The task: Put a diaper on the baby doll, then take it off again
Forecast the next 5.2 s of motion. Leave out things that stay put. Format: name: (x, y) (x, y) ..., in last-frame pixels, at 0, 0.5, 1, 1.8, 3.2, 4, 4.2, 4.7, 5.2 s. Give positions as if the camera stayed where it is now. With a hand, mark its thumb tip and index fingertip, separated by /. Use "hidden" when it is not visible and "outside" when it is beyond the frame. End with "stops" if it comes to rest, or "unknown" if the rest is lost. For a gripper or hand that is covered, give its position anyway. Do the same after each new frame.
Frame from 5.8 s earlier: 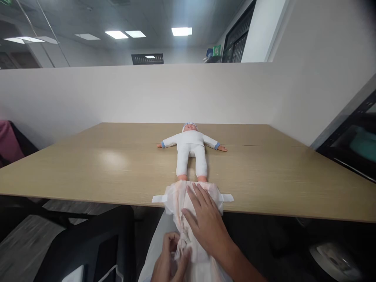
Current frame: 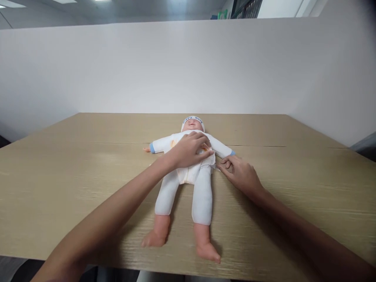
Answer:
left hand: (212, 151)/(209, 149) (212, 162)/(208, 150) (210, 160)/(205, 147) (198, 148)/(196, 132) (175, 139)/(174, 145) (184, 192)/(181, 196) (184, 189)/(177, 189) (185, 180)/(177, 186) (184, 178)/(174, 176)
right hand: (219, 166)/(224, 167) (219, 161)/(231, 170) (197, 142)/(208, 153) (209, 164)/(200, 148) (176, 145)/(172, 138) (197, 201)/(193, 202) (203, 188)/(203, 188) (195, 186)/(199, 187) (195, 182)/(202, 176)

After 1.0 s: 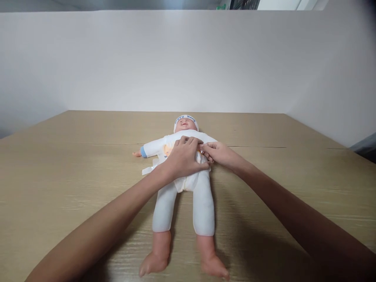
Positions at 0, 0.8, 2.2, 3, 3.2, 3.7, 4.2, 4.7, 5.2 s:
left hand: (209, 164)/(204, 150) (196, 152)/(194, 134) (172, 141)/(170, 148) (181, 203)/(178, 207) (181, 199)/(174, 197) (183, 188)/(173, 194) (181, 186)/(170, 183) (179, 188)/(167, 179) (181, 189)/(171, 180)
right hand: (195, 145)/(206, 156) (208, 169)/(198, 152) (172, 148)/(168, 140) (195, 213)/(191, 214) (202, 196)/(201, 196) (194, 193)/(197, 195) (194, 189)/(201, 182) (199, 187)/(206, 185) (197, 189)/(203, 187)

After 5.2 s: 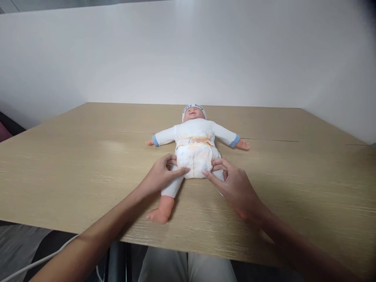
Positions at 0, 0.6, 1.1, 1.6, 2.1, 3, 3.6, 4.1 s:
left hand: (191, 169)/(182, 163) (191, 169)/(184, 168) (187, 158)/(191, 160) (184, 155)/(186, 159) (175, 161)/(173, 155) (217, 156)/(213, 141) (215, 157)/(210, 142) (211, 153)/(212, 136)
right hand: (206, 171)/(211, 170) (206, 171)/(211, 171) (202, 167)/(206, 174) (203, 168)/(208, 173) (221, 183)/(220, 174) (226, 139)/(232, 149) (205, 138)/(208, 146) (212, 155)/(204, 140)

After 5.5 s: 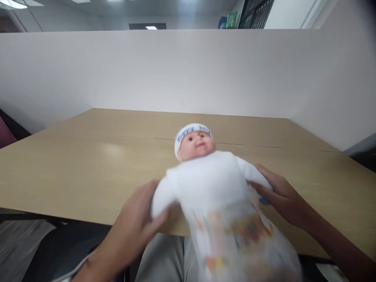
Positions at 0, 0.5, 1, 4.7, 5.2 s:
baby doll in white outfit: (220, 208) outside outside outside outside
white disposable diaper with orange print: (241, 243) outside outside (203, 252) (203, 252)

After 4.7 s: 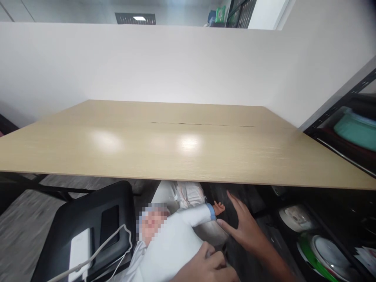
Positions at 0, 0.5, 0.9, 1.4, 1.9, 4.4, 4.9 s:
baby doll in white outfit: (175, 255) (179, 251) (190, 253) (196, 162) (187, 138) (187, 121) (187, 121)
right hand: (219, 216)/(221, 193) (195, 224)/(192, 215) (238, 230)/(226, 208) (221, 153)/(222, 152) (206, 135)/(209, 135) unknown

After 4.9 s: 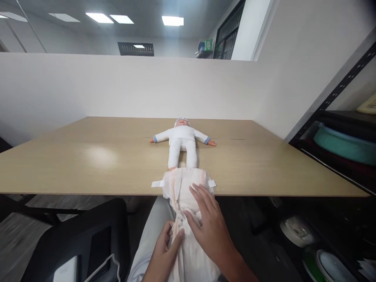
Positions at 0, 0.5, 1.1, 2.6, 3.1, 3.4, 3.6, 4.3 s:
baby doll in white outfit: (182, 137) (182, 137) (182, 137) (178, 126) (181, 132) (181, 135) stops
white disposable diaper with orange print: (188, 215) (183, 197) (185, 202) hidden (182, 157) stops
left hand: (183, 228)/(182, 234) (159, 186)/(161, 181) (185, 169)/(194, 166) (187, 134)/(192, 129) (179, 155)/(184, 146) (160, 165)/(173, 159) (154, 166)/(173, 162) (173, 161)/(173, 161)
right hand: (190, 211)/(190, 190) (179, 203)/(176, 186) (180, 204)/(175, 186) unknown

